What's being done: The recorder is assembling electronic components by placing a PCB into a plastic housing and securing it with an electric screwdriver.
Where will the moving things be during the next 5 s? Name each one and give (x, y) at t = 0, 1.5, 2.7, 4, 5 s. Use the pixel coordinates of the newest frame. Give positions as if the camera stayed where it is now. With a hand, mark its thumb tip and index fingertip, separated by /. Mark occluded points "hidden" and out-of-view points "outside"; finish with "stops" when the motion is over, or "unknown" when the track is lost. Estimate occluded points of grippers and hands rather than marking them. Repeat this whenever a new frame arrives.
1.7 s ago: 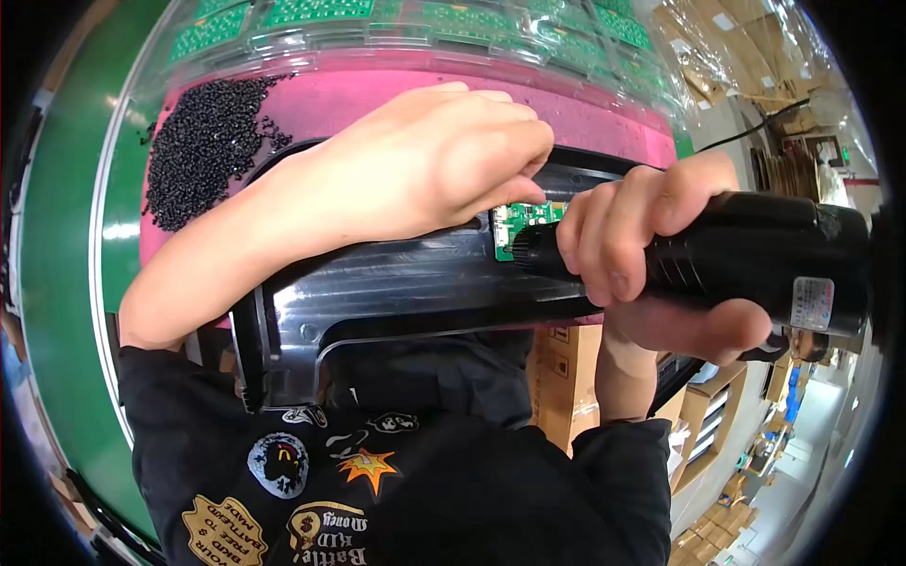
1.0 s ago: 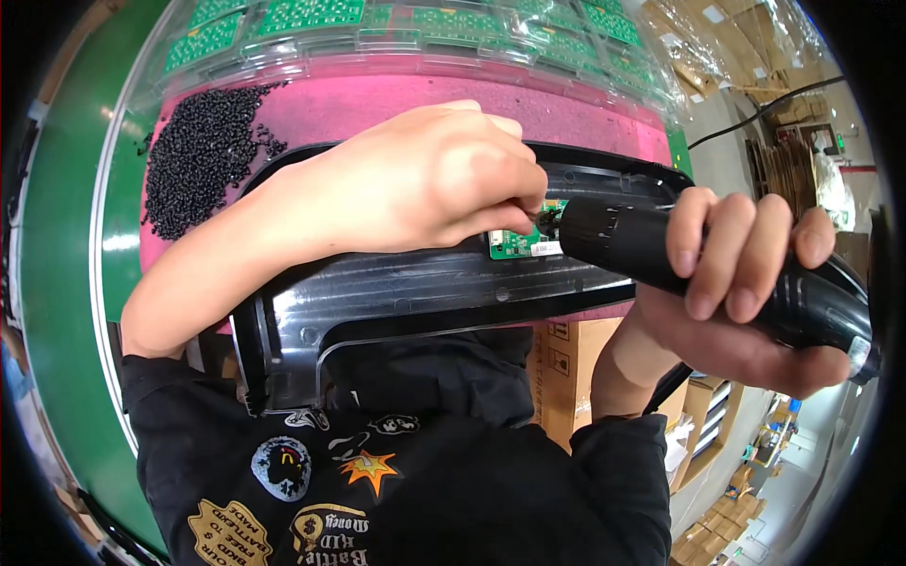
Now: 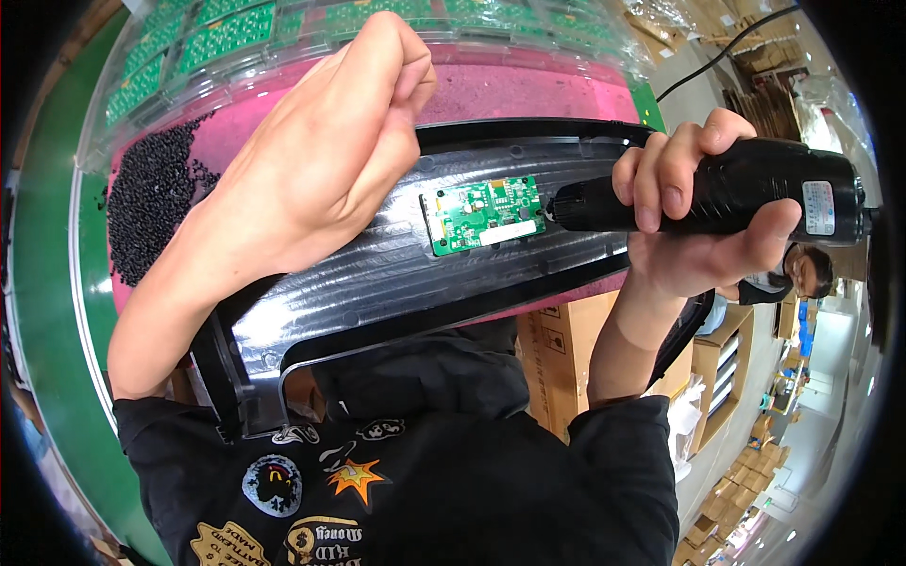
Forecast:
black electric screwdriver: (708, 191) hidden (587, 88) stops
black plastic housing with circuit board: (432, 248) (437, 206) (42, 361) (62, 422) (62, 422)
black plastic housing: hidden (710, 345) (686, 315) (421, 249) (437, 255)
left hand: (384, 114)/(399, 100) (100, 244)/(107, 191) (40, 353)/(31, 354) (284, 176)/(306, 145) (419, 241)/(444, 165)
right hand: (811, 237)/(704, 125) outside/(276, 547) (677, 334)/(671, 341) (573, 3)/outside (529, 237)/(536, 170)

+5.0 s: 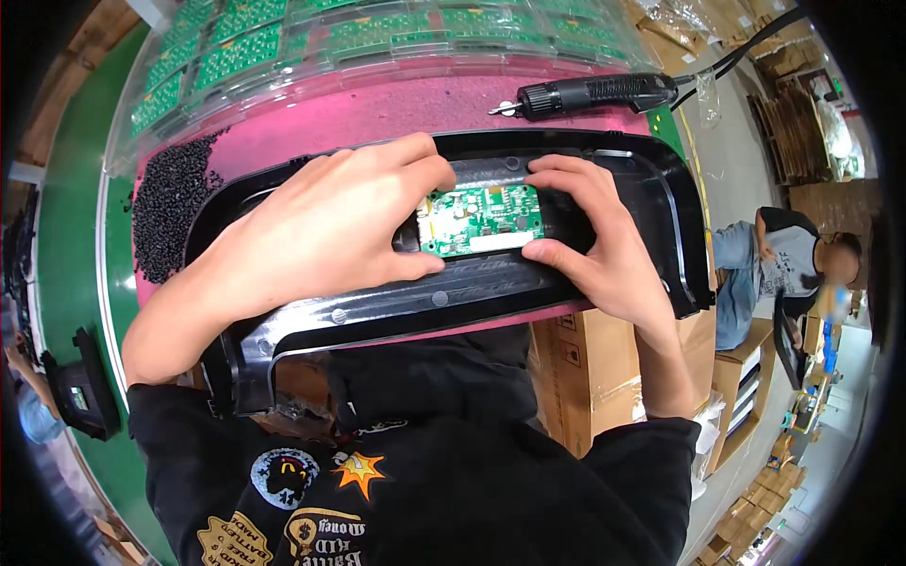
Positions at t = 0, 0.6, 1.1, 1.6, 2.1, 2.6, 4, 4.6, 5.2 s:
black electric screwdriver: (592, 95) (592, 95) (592, 95) (603, 56) (681, 94) (691, 246) (676, 305) (659, 304) (689, 149)
left hand: (419, 251)/(442, 177) (411, 264)/(431, 191) (401, 269)/(432, 181) (411, 268)/(431, 185) (456, 192)/(462, 115) (443, 227)/(450, 200) (452, 225)/(455, 198) (449, 237)/(450, 200) (435, 230)/(417, 211)
right hand: (531, 248)/(537, 180) (524, 251)/(530, 186) (625, 139)/(647, 85) (670, 7)/(708, 23) (798, 70)/outside unknown

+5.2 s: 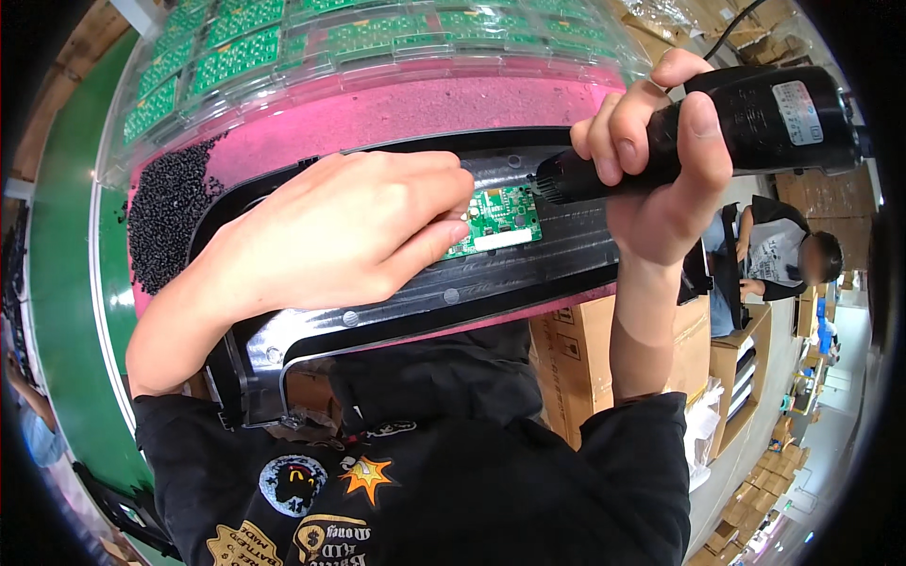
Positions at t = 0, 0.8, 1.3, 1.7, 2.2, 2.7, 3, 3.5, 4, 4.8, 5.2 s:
black electric screwdriver: (687, 141) (661, 122) (665, 213) (630, 135) (591, 83) (673, 139) (676, 128) (662, 131) (672, 156) (680, 241) (700, 202)
left hand: (445, 229)/(426, 210) (401, 244)/(425, 224) (459, 209)/(479, 186) (392, 289)/(397, 263) (388, 297)/(386, 285) (418, 289)/(395, 271) (440, 261)/(433, 235) (432, 251)/(434, 228) (434, 241)/(433, 223) (442, 227)/(456, 202) (448, 194)/(434, 188)
right hand: (716, 108)/(656, 66) (674, 80)/(612, 35) (846, 354)/(825, 128) (682, 88)/(562, 22) (523, 59)/(474, 58) (751, 96)/(655, 35) (688, 75)/(646, 62) (697, 95)/(622, 51) (705, 118)/(639, 74) (844, 324)/(801, 173) (742, 188)/(680, 130)

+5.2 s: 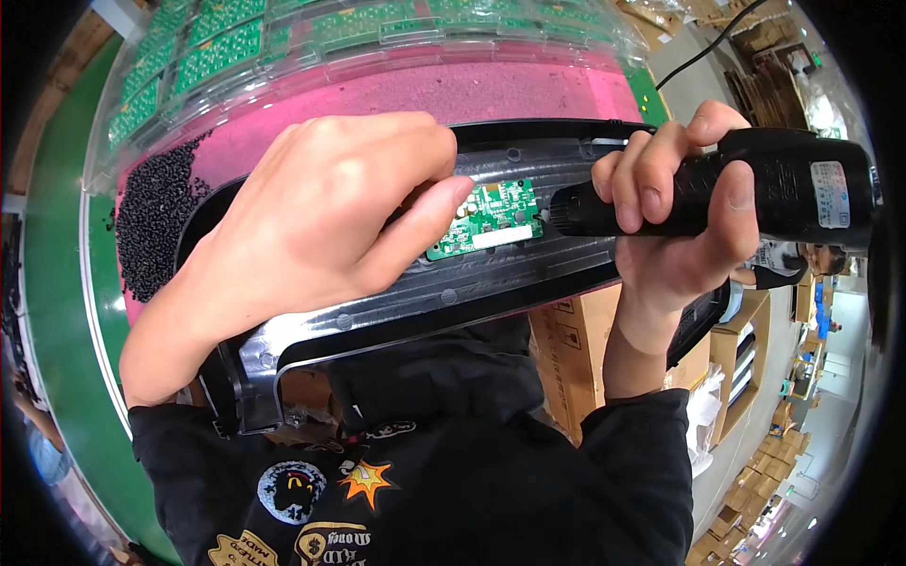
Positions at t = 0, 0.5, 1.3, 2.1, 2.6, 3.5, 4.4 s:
black electric screwdriver: (708, 191) (695, 173) (702, 254) (629, 201) (629, 202) (594, 81) (594, 81)
black plastic housing: (446, 266) (446, 266) (446, 266) (446, 266) (446, 266) (438, 225) (15, 328)
black plastic housing: hidden hidden hidden hidden hidden (680, 342) (696, 289)
left hand: (442, 186)/(426, 179) (428, 200)/(440, 184) (460, 218)/(464, 202) (433, 190)/(449, 164) (421, 189)/(441, 162) (275, 189)/(280, 159) (50, 388)/(51, 362)
right hand: (755, 178)/(688, 115) (739, 156)/(653, 91) (838, 414)/(854, 231) (705, 236)/(557, 90) (481, 331)/(459, 139) (784, 217)/(784, 198) (662, 303)/(668, 314)

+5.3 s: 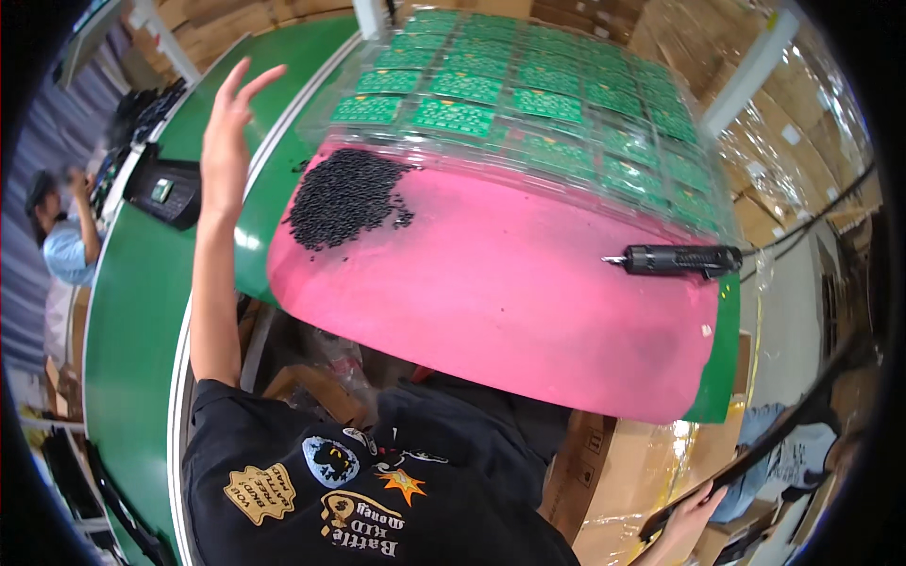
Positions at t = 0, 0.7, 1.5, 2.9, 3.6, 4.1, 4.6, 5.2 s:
black electric screwdriver: (677, 260) (677, 260) (677, 260) (677, 260) (677, 260) (677, 260) (688, 228) (695, 246)
black plastic housing: (764, 441) (533, 319) (528, 324) stops
green circuit board: hidden hidden (586, 79) (579, 318) stops
left hand: (239, 104)/(253, 61) (499, 254)/(495, 238) (487, 242)/(475, 202) (528, 322)/(562, 284) (531, 330)/(565, 286) (424, 181)/(426, 171) (405, 180)/(413, 179) (516, 227)/(527, 216)
right hand: (717, 483)/(720, 483) (636, 326)/(656, 296) (572, 92)/(575, 54) (604, 354)/(621, 309) (608, 359)/(625, 312) (745, 293)/(763, 264) (735, 215)/(763, 207) (808, 259)/(759, 203)

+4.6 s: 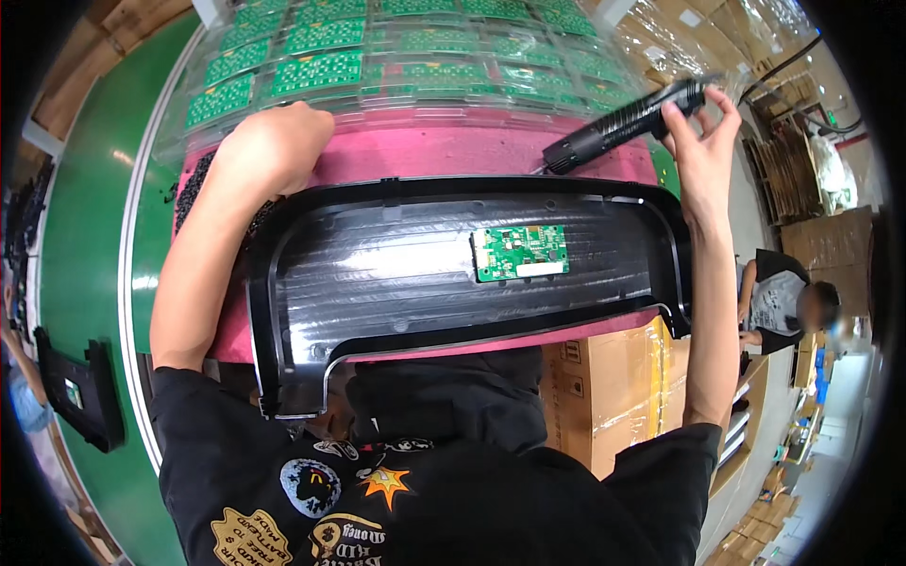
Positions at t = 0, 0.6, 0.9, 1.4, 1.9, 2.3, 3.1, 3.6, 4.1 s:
black electric screwdriver: (623, 125) (681, 160) (712, 266) (707, 291) (706, 285) (706, 195) (675, 169) (674, 217) (657, 219)
left hand: (279, 165)/(288, 160) (424, 178)/(434, 160) (496, 232)/(510, 206) (500, 240)/(509, 215) (485, 240)/(485, 224) (480, 252)/(470, 235) (456, 268)/(457, 252) (481, 257)/(485, 240) (504, 237)/(510, 214)
right hand: (669, 102)/(695, 90) (788, 154)/(723, 94) (844, 366)/(835, 256) (818, 435)/(839, 301) (811, 422)/(815, 271) (785, 199)/(693, 134) (741, 157)/(656, 131) (815, 234)/(740, 159) (835, 285)/(762, 170)

